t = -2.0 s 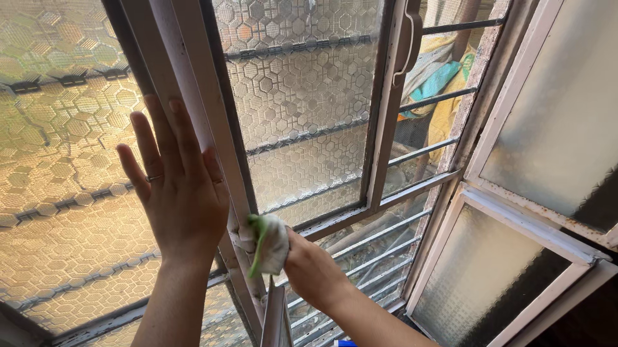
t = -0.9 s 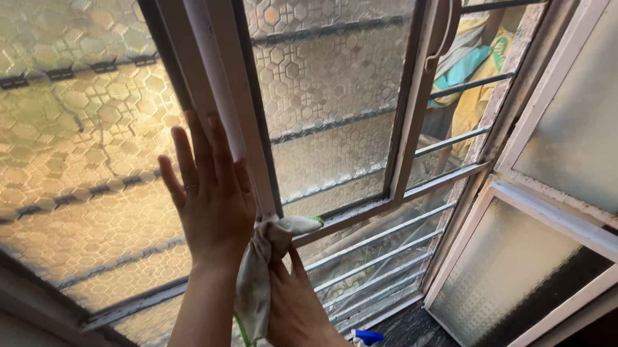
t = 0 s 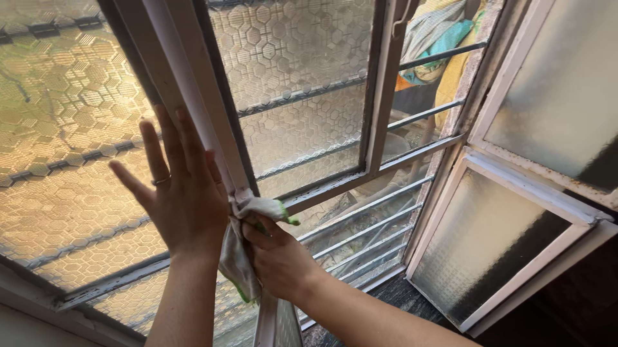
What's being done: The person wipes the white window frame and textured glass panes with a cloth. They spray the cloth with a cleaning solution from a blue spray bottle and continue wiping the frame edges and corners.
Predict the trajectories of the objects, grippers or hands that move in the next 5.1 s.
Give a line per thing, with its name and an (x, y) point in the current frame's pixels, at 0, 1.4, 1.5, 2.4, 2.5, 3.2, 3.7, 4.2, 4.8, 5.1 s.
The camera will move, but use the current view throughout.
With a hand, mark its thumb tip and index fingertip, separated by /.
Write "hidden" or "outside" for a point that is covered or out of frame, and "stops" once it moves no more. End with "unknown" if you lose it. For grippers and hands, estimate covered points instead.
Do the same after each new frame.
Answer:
grey cloth with green trim: (247, 236) (312, 198) (298, 204) (293, 204) (312, 196) (353, 174) (384, 165) (416, 156) (424, 143) (435, 135)
left hand: (210, 153)/(182, 112) (271, 217)/(250, 191) (271, 218)/(254, 193) (251, 232)/(251, 207) (248, 234)/(251, 209) (303, 235)/(301, 203) (301, 225)/(306, 200) (300, 221)/(303, 199) (404, 181)/(420, 154) (397, 176)/(403, 146)
right hand: (262, 269)/(257, 250) (305, 222)/(315, 206) (284, 236)/(293, 212) (275, 209)/(286, 201) (293, 201)/(301, 195) (341, 169)/(339, 164) (372, 153)/(377, 155) (406, 145)/(408, 147) (409, 156)/(420, 143) (430, 132)/(433, 137)

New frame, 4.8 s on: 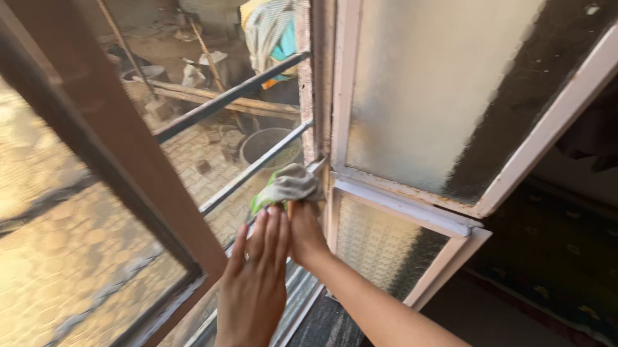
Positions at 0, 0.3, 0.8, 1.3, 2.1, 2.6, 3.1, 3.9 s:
grey cloth with green trim: (288, 187) (300, 168) (294, 194) (233, 256) (303, 277) (342, 267) (386, 267) (106, 220)
tall white-framed textured glass window sash: (449, 96) (449, 96) (449, 96) (449, 96) (417, 43) (426, 39) (366, 37) outside
left hand: (273, 262)/(281, 217) (263, 256)/(257, 211) (262, 264)/(263, 223) (251, 326)/(236, 265) (244, 232)/(254, 211) (267, 229)/(304, 201) (327, 229)/(364, 188) (121, 262)/(95, 181)
right hand: (275, 211)/(285, 187) (291, 171)/(301, 168) (280, 204)/(284, 191) (242, 266)/(223, 289) (601, 71)/outside (582, 101)/outside (537, 194)/(510, 163) (146, 249)/(169, 217)

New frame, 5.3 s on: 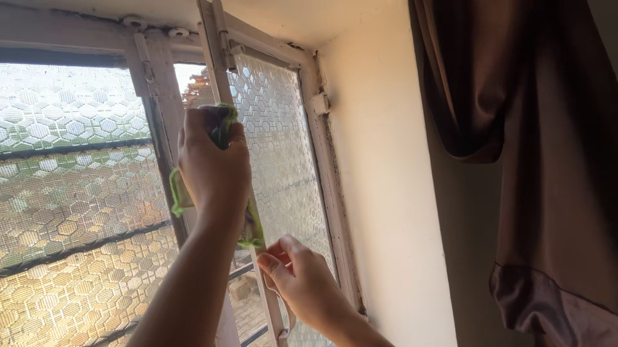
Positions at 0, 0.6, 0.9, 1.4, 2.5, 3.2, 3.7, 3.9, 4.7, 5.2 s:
grey cloth with green trim: (222, 159) (209, 234) (225, 249) (214, 179) (201, 88) (203, 121) (173, 75) (181, 86) (188, 100) (149, 140)
tall white-framed textured glass window sash: (275, 178) (269, 195) (264, 195) (268, 199) (253, 161) (250, 175) (247, 173) (248, 165) (245, 156) (246, 153)
left hand: (235, 126)/(216, 118) (216, 222)/(214, 222) (233, 253)/(208, 220) (209, 154)/(190, 137) (167, 26)/(153, 32) (174, 90)/(154, 67) (184, 49)/(161, 21) (186, 47)/(171, 35) (158, 73)/(158, 49) (135, 82)/(162, 82)
right hand: (259, 259)/(265, 263) (241, 259)/(244, 256) (238, 265)/(238, 250) (231, 263)/(235, 253) (151, 7)/(177, 20) (171, 25)/(170, 7) (174, 14)/(168, 3) (164, 0)/(168, 6) (153, 0)/(162, 18) (177, 100)/(193, 107)

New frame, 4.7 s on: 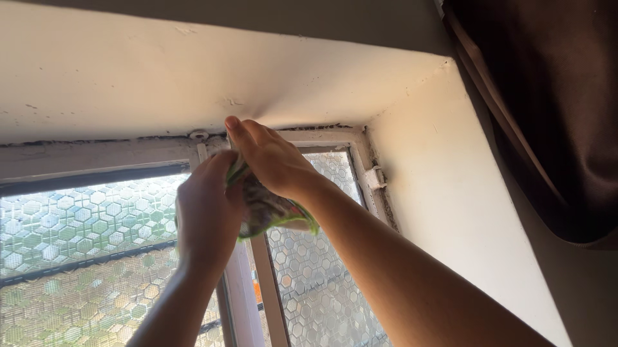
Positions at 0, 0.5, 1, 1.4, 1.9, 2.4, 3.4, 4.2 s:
grey cloth with green trim: (263, 202) (227, 246) (271, 170) (259, 168) (264, 150) (263, 160) (254, 160) (275, 136)
tall white-framed textured glass window sash: (319, 255) (320, 252) (316, 253) (312, 257) (317, 261) (316, 270) (320, 268) (312, 249)
left hand: (237, 181)/(238, 161) (217, 195)/(240, 187) (246, 188)/(243, 185) (248, 202)/(245, 182) (248, 210)/(239, 185) (257, 200)/(246, 183) (247, 199)/(242, 181) (249, 203)/(243, 195)
right hand: (235, 124)/(241, 128) (254, 207)/(267, 205) (271, 137)/(268, 121) (248, 149)/(249, 140) (239, 156)/(249, 143) (243, 178)/(236, 170) (249, 178)/(238, 155) (258, 144)/(260, 132)

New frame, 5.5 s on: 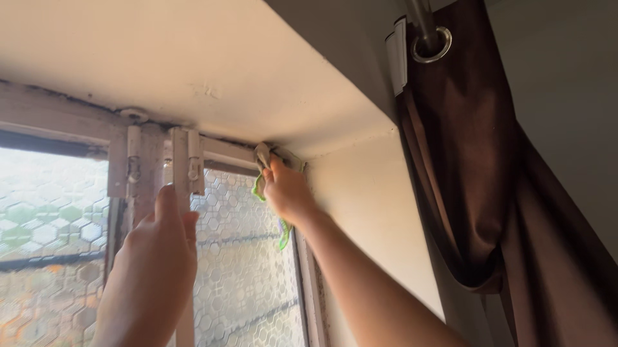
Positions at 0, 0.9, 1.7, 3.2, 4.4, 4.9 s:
grey cloth with green trim: (274, 178) (284, 182) (304, 201) (298, 219) (280, 207) (288, 216)
tall white-framed textured glass window sash: (246, 255) (243, 231) (245, 268) (244, 275) (235, 282) (235, 282)
left hand: (188, 222)/(170, 218) (216, 197)/(211, 179) (205, 202)/(196, 194) (192, 200)/(196, 196) (188, 198)/(190, 195) (193, 193)/(194, 192)
right hand: (265, 171)/(269, 173) (281, 181)/(278, 182) (306, 204)/(303, 188) (304, 239)/(321, 216) (285, 213)/(295, 197) (292, 236)/(285, 217)

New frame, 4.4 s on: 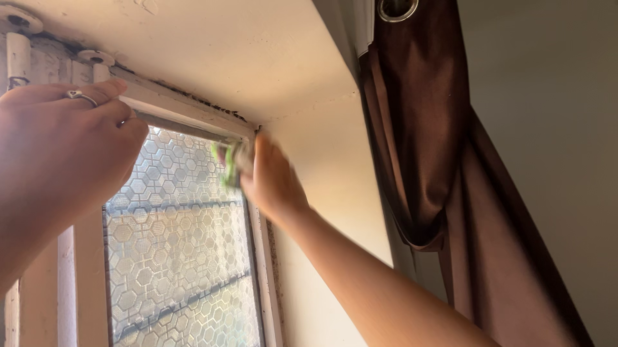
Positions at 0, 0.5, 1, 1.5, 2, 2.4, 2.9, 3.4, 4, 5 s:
grey cloth with green trim: (234, 162) (242, 173) (243, 181) (247, 208) (253, 213) (251, 228) (246, 272) (254, 336) (247, 314) outside
left hand: (111, 136)/(115, 134) (119, 133)/(121, 132) (124, 143)/(121, 138) (236, 243)/(241, 191) (231, 255)/(233, 203) (231, 249)/(237, 199) (214, 246)/(213, 196) (206, 250)/(207, 203) (193, 256)/(193, 228) (224, 346)/(232, 293)
right hand: (240, 169)/(251, 151) (246, 195)/(240, 174) (246, 202)/(247, 196) (252, 242)/(248, 230) (266, 225)/(280, 196) (268, 240)/(257, 221) (252, 290)/(258, 266) outside/(262, 337) (258, 326)/(256, 301) outside

